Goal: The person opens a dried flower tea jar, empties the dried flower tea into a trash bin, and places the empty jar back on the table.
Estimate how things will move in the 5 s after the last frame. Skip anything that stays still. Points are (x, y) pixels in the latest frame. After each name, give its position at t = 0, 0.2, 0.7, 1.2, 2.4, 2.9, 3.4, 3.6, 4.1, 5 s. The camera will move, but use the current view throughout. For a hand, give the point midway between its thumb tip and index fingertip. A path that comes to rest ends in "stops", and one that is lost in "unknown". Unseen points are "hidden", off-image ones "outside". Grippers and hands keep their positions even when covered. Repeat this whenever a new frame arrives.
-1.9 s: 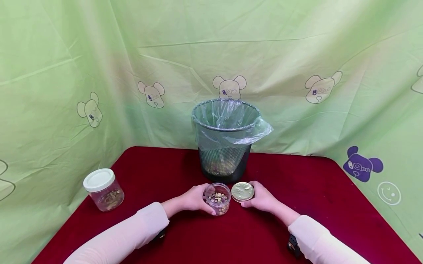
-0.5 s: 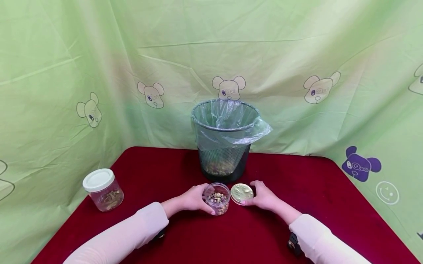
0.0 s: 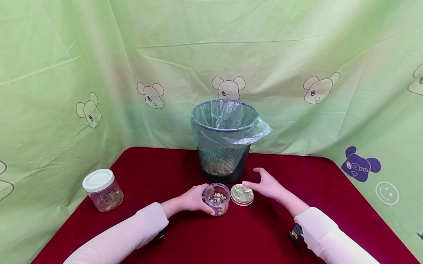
short clear plastic jar: (216, 199) (216, 199) (216, 199) (216, 199) (216, 199) (216, 199) (214, 194) (213, 190) (205, 178) (189, 157)
left hand: (219, 203) (219, 203) (219, 203) (219, 203) (219, 203) (219, 203) (217, 198) (216, 193) (208, 181) (191, 159)
right hand: (254, 177) (258, 166) (267, 143) (274, 120) (257, 112) stops

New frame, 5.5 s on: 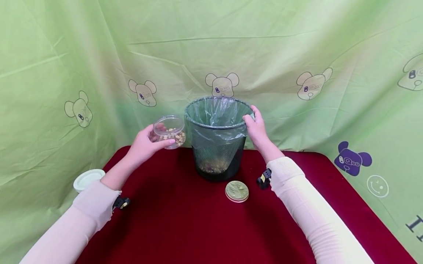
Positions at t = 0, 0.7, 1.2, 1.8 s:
short clear plastic jar: (170, 132) (174, 104) (190, 99) (198, 100)
left hand: (172, 133) (178, 107) (193, 101) (200, 100)

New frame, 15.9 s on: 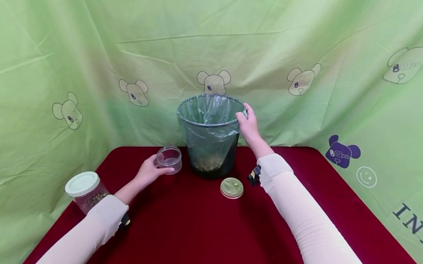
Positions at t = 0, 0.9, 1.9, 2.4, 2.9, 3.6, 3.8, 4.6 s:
short clear plastic jar: (169, 161) (168, 169) stops
left hand: (172, 163) (170, 172) (170, 173) (165, 165) (156, 156) (121, 150) (107, 154) (80, 172)

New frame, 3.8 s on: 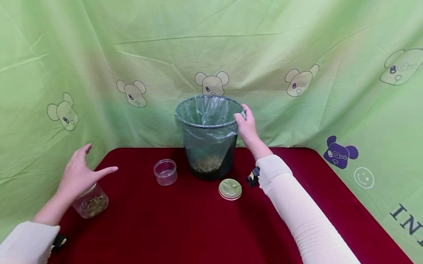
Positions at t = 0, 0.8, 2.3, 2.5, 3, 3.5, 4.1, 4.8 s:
clear jar with white lid: (87, 199) (87, 199) (86, 196) (87, 195) (104, 192) (130, 189) (158, 190) (178, 193)
left hand: (104, 155) (76, 174) (88, 192) (88, 192) (105, 187) (134, 184) (164, 184) (186, 187)

